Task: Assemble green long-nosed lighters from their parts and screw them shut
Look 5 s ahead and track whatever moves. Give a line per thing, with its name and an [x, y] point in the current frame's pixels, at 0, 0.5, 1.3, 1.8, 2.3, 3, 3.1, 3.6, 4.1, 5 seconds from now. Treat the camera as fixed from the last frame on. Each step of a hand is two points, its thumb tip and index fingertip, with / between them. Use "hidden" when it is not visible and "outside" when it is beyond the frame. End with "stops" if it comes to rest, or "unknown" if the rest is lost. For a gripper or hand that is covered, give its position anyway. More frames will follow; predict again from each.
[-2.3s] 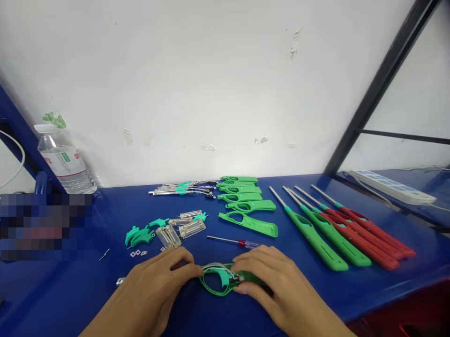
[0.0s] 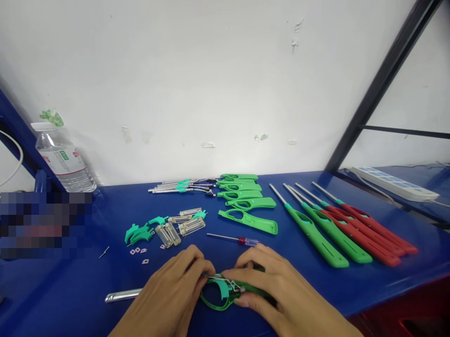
left hand: [198, 272]/[214, 281] [198, 273]/[212, 284] [194, 280]/[212, 284] [196, 279]/[216, 283] [200, 281]/[217, 284] [201, 277]/[212, 288] [202, 277]/[213, 286] [194, 276]/[214, 283] [208, 277]/[208, 271] [184, 274]/[197, 290]
right hand: [234, 300]/[215, 279] [235, 299]/[216, 281] [234, 299]/[217, 283] [234, 299]/[216, 288] [232, 301]/[220, 289] [232, 300]/[221, 290] [233, 301]/[220, 290] [233, 303]/[226, 289] [232, 303]/[224, 282] [233, 304]/[226, 288]

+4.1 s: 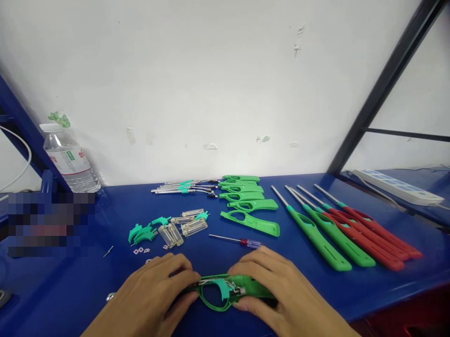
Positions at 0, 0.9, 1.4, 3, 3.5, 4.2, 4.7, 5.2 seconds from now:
small white plastic valve clip: [148, 261] [148, 261] [148, 261] hidden hidden hidden hidden [162, 248]
left hand: [210, 278]/[211, 272] [186, 274]/[200, 290] [188, 273]/[202, 290] unknown
right hand: [234, 304]/[226, 283] [235, 305]/[228, 289] [235, 304]/[228, 288] [245, 275]/[237, 268] [259, 251]/[248, 243] [258, 252]/[246, 245] [259, 252]/[247, 245] [183, 223]/[184, 231]

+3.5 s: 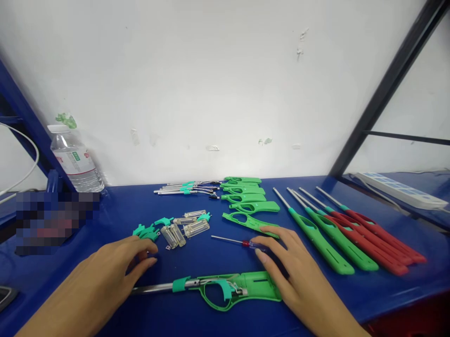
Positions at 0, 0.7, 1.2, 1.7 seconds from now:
left hand: [153, 255]/[156, 255] [158, 255]/[155, 270] [160, 255]/[157, 268] [159, 252]/[162, 261]
right hand: [262, 253]/[250, 244] [260, 254]/[249, 247] [261, 254]/[249, 247] [186, 223]/[187, 232]

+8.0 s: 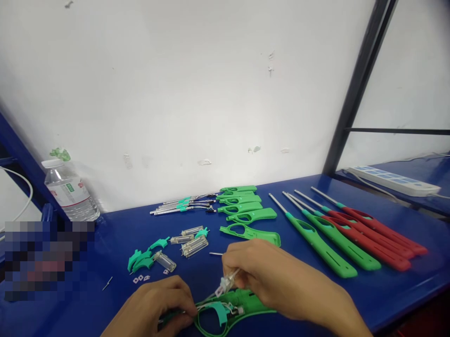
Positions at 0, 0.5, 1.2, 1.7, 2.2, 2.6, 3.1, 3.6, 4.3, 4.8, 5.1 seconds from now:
clear plastic gas tank: [231, 278] [230, 279] [239, 267] [237, 276] [237, 278] [237, 278] [237, 279] [238, 278] [238, 279] stops
small white plastic valve clip: [219, 291] [217, 293] [225, 270] [222, 279] [222, 281] [222, 282] [222, 282] [222, 281] [222, 282] stops
right hand: [255, 285]/[246, 290] [254, 285]/[246, 290] [228, 285]/[251, 286] [226, 280]/[250, 300] [225, 282]/[248, 301] [226, 285]/[251, 302] [226, 287]/[255, 301] [227, 285]/[254, 302] [227, 289]/[253, 302] [228, 291]/[254, 303] [228, 291]/[254, 306]

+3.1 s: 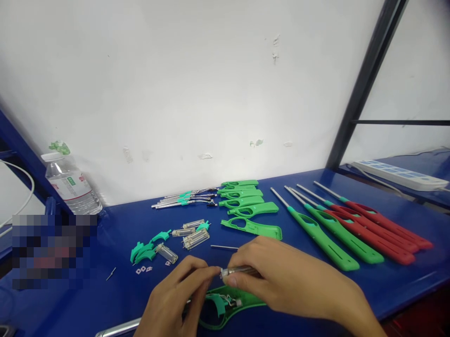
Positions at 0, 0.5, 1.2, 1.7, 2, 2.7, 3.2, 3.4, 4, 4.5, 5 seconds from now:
left hand: [205, 278]/[226, 271] [207, 279]/[229, 271] [208, 279]/[227, 272] [210, 278]/[221, 285] [212, 278]/[222, 283] [211, 281]/[223, 286] [210, 281]/[222, 289] [210, 279]/[219, 282] [210, 279]/[218, 290] [210, 283]/[219, 292] [224, 272]/[221, 280]
right hand: [227, 278]/[255, 292] [227, 276]/[254, 293] [228, 280]/[254, 293] [228, 282]/[254, 294] [229, 283]/[254, 297] [229, 286]/[252, 298] [226, 287]/[249, 298] [227, 289]/[249, 299] [231, 286]/[244, 299] [233, 291]/[244, 303] [235, 292]/[249, 304]

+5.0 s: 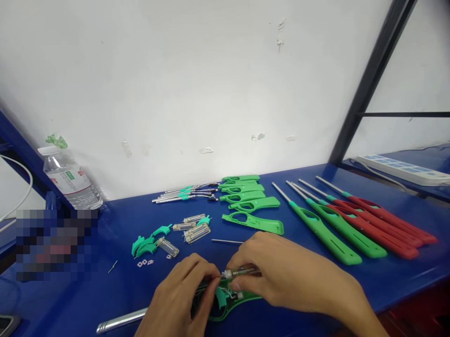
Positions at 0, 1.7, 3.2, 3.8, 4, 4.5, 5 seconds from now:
clear plastic gas tank: [241, 271] [244, 266] [247, 267] [250, 270] [249, 273] [250, 274] [249, 269]
small white plastic valve clip: [224, 274] [229, 272] [232, 279] [235, 282] [234, 282] [235, 282] [234, 277]
left hand: [226, 266]/[222, 273] [186, 291]/[195, 289] [186, 291]/[196, 308] stops
right hand: [236, 285]/[251, 297] [234, 279]/[237, 275] [232, 280]/[237, 279] [239, 291]/[242, 282] [239, 294]/[242, 287] [248, 288]/[242, 285] [246, 280]/[242, 280]

